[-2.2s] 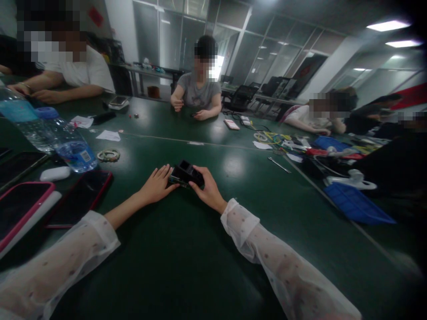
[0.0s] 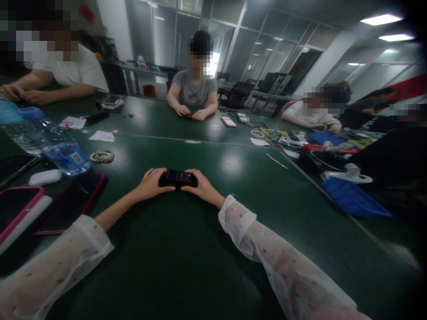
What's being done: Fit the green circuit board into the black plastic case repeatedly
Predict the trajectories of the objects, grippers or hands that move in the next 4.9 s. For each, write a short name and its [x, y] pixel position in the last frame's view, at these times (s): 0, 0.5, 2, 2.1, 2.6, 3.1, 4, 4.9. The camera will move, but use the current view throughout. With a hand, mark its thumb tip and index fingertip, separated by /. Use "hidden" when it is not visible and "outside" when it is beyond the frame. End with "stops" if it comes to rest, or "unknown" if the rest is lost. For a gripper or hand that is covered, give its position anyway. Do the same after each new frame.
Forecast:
black plastic case cover: [178, 179] [197, 163] [199, 166] [199, 166] [200, 161] [182, 171] [177, 176] [177, 177]
right hand: [184, 189]/[185, 173] [199, 169]/[199, 161] [200, 173]/[205, 161] [200, 173]/[205, 161] [201, 169]/[207, 156] [188, 178]/[188, 162] [184, 185]/[187, 164] [184, 187]/[187, 173]

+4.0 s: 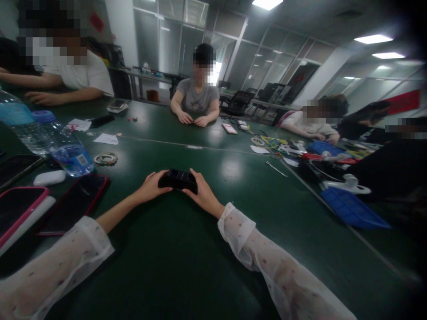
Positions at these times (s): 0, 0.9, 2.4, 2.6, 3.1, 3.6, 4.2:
black plastic case cover: [179, 180] [179, 181] [180, 181] [180, 181] [180, 180] [180, 180] [194, 171]
right hand: [186, 190]/[189, 169] [185, 192]/[189, 177] [186, 192]/[190, 177] [186, 192]/[190, 177] [186, 191]/[191, 177] [186, 190]/[188, 174] [196, 179]/[202, 166]

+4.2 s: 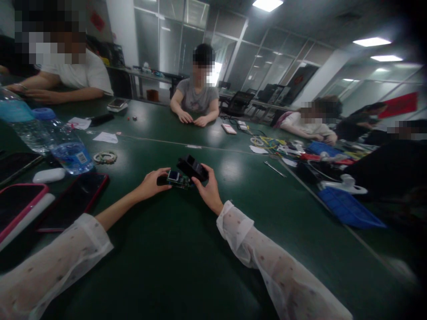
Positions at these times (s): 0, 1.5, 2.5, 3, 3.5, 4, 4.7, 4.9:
black plastic case cover: [193, 170] [197, 171] [178, 178] stops
right hand: [195, 178]/[201, 165] [200, 178]/[205, 167] [184, 187]/[185, 172] [185, 190]/[184, 175] [184, 188]/[186, 173] stops

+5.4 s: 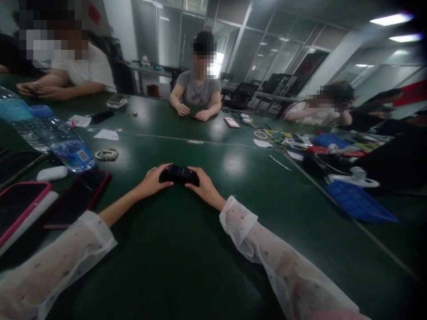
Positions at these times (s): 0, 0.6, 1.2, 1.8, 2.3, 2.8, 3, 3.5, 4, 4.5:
black plastic case cover: [180, 175] [183, 173] [209, 159] [203, 163] [203, 163] [203, 164] [203, 164] [205, 161] [187, 167] [180, 174]
right hand: [188, 184]/[189, 168] [189, 183]/[191, 167] [211, 166]/[218, 154] [205, 171]/[211, 159] [215, 164]/[219, 154] [204, 169]/[210, 157] [205, 171]/[210, 157] [207, 168]/[212, 155] [193, 177]/[196, 160] [187, 185]/[189, 166]

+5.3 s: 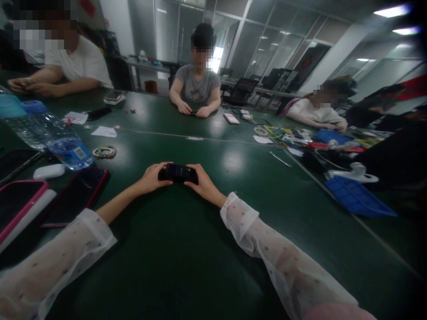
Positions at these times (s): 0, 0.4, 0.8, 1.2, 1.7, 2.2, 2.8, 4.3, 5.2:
black plastic case cover: [179, 173] [181, 172] [187, 167] [199, 159] [205, 162] [204, 163] [202, 162] [180, 171] [179, 177]
left hand: [172, 182]/[172, 163] [171, 180]/[171, 164] [171, 181]/[171, 164] [171, 181]/[173, 164] [171, 179]/[173, 164] [172, 179]/[173, 163] [172, 179]/[173, 164] [173, 181]/[171, 161] [167, 166]/[174, 164]
right hand: [187, 183]/[187, 167] [188, 182]/[188, 166] [190, 176]/[195, 161] [202, 168]/[210, 155] [207, 170]/[213, 159] [206, 170]/[214, 158] [203, 170]/[211, 159] [188, 181]/[191, 161] [186, 184]/[185, 172]

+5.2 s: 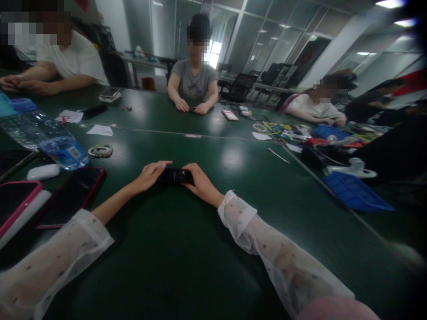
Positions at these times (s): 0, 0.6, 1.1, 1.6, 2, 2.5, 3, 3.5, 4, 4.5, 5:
black plastic case cover: [176, 176] [177, 175] [177, 175] [177, 170] [178, 170] [183, 164] [200, 157] [199, 161] stops
left hand: [164, 165]/[172, 163] [164, 164]/[172, 163] [164, 164]/[171, 163] [170, 177]/[168, 160] stops
right hand: [184, 183]/[182, 170] [184, 183]/[184, 168] [183, 183]/[183, 168] [185, 180]/[186, 165] [185, 179]/[187, 165] [188, 173]/[192, 161] [201, 164]/[209, 157] [201, 167]/[207, 159] stops

